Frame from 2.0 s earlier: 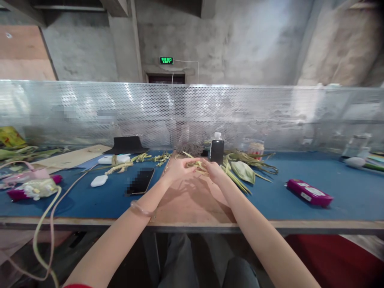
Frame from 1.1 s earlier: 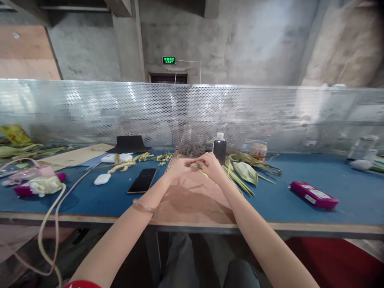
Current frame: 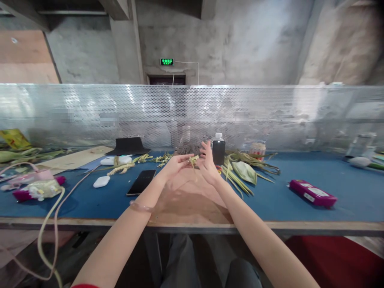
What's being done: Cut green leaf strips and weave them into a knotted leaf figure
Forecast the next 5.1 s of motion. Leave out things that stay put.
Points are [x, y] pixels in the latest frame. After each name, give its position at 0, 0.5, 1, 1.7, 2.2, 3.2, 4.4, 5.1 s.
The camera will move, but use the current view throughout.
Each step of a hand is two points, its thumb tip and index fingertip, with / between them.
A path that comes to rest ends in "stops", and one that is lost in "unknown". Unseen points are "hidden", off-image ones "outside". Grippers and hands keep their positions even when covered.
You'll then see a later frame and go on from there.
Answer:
left hand: [192, 161]/[195, 155] [190, 160]/[192, 152] [188, 161]/[191, 150] [179, 162]/[185, 149] [186, 162]/[190, 150] [181, 171]/[190, 151] [189, 171]/[192, 152] [185, 169]/[189, 147]
right hand: [198, 159]/[207, 142] [190, 166]/[192, 167] [194, 163]/[194, 172] [196, 161]/[200, 173] [195, 163]/[199, 174] [202, 159]/[207, 169] [199, 162]/[198, 168] [199, 162]/[199, 169]

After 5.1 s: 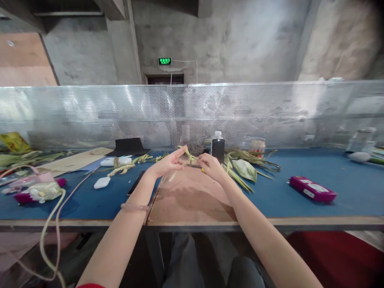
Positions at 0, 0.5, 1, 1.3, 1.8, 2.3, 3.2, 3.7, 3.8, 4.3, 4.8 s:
left hand: [185, 168]/[188, 146] [190, 164]/[191, 148] [188, 162]/[189, 147] [188, 160]/[190, 146] [187, 162]/[186, 144] [190, 162]/[184, 141] [187, 157]/[184, 139] [192, 162]/[188, 142] [193, 162]/[189, 143] [195, 159]/[194, 145] [191, 153]/[188, 152]
right hand: [199, 161]/[199, 168] [198, 162]/[197, 168] [199, 162]/[198, 168] [197, 162]/[196, 168] [198, 161]/[198, 168] [196, 163]/[196, 169] [195, 167]/[196, 173] [200, 157]/[203, 160] [201, 157]/[202, 157] [197, 161]/[192, 162] [195, 162]/[191, 162]

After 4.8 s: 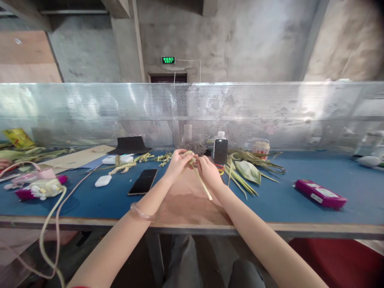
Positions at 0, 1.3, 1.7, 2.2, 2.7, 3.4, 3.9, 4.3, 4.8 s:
left hand: [194, 153]/[190, 152] [192, 153]/[195, 157] [192, 155]/[191, 161] [185, 153]/[187, 159] [186, 152]/[189, 156] [184, 149]/[187, 155] [190, 153]/[193, 156] [196, 159]/[193, 162] [195, 159]/[192, 161]
right hand: [197, 162]/[193, 162] [203, 160]/[200, 159] [196, 166]/[192, 167] [192, 167]/[188, 170] [193, 166]/[189, 166] [194, 165]/[190, 164] [194, 163]/[196, 166] [196, 164]/[196, 168] [199, 164]/[199, 169]

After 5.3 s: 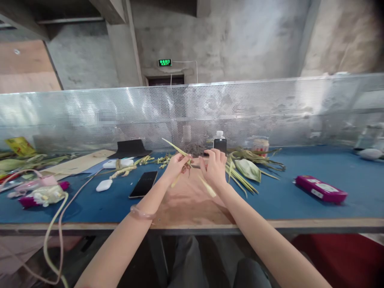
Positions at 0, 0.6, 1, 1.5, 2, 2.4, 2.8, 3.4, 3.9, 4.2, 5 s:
right hand: [200, 160]/[202, 157] [198, 167]/[191, 168] [197, 166]/[192, 167] [196, 165]/[193, 166] [199, 165]/[197, 169] [201, 163]/[200, 167] [202, 161]/[201, 166] [216, 150]/[212, 150] [194, 165]/[191, 168] [194, 167]/[192, 173] [193, 168]/[193, 171]

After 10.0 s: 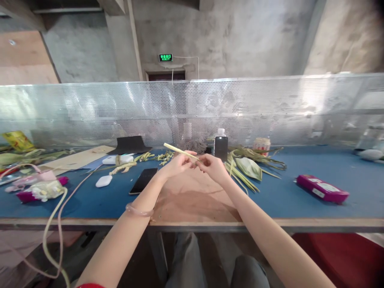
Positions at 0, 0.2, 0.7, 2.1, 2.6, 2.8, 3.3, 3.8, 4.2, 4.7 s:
pale green woven leaf figure: [196, 160] [193, 163] [193, 159] [195, 162] [196, 161] [198, 161] [199, 160] [200, 160] [204, 160] [204, 160]
left hand: [193, 164]/[198, 160] [190, 164]/[196, 158] [194, 159]/[197, 160] [193, 158]/[193, 160] [195, 163]/[194, 150] [195, 161]/[191, 145] [194, 161]/[192, 146] [194, 159]/[197, 152] [206, 164]/[197, 150] [204, 163]/[204, 164]
right hand: [197, 164]/[197, 163] [195, 166]/[193, 162] [197, 163]/[196, 157] [195, 164]/[200, 170] [195, 166]/[195, 165] [196, 163]/[197, 164] [197, 160]/[201, 161] [200, 157]/[199, 161] [204, 154]/[205, 157] [204, 153]/[203, 156]

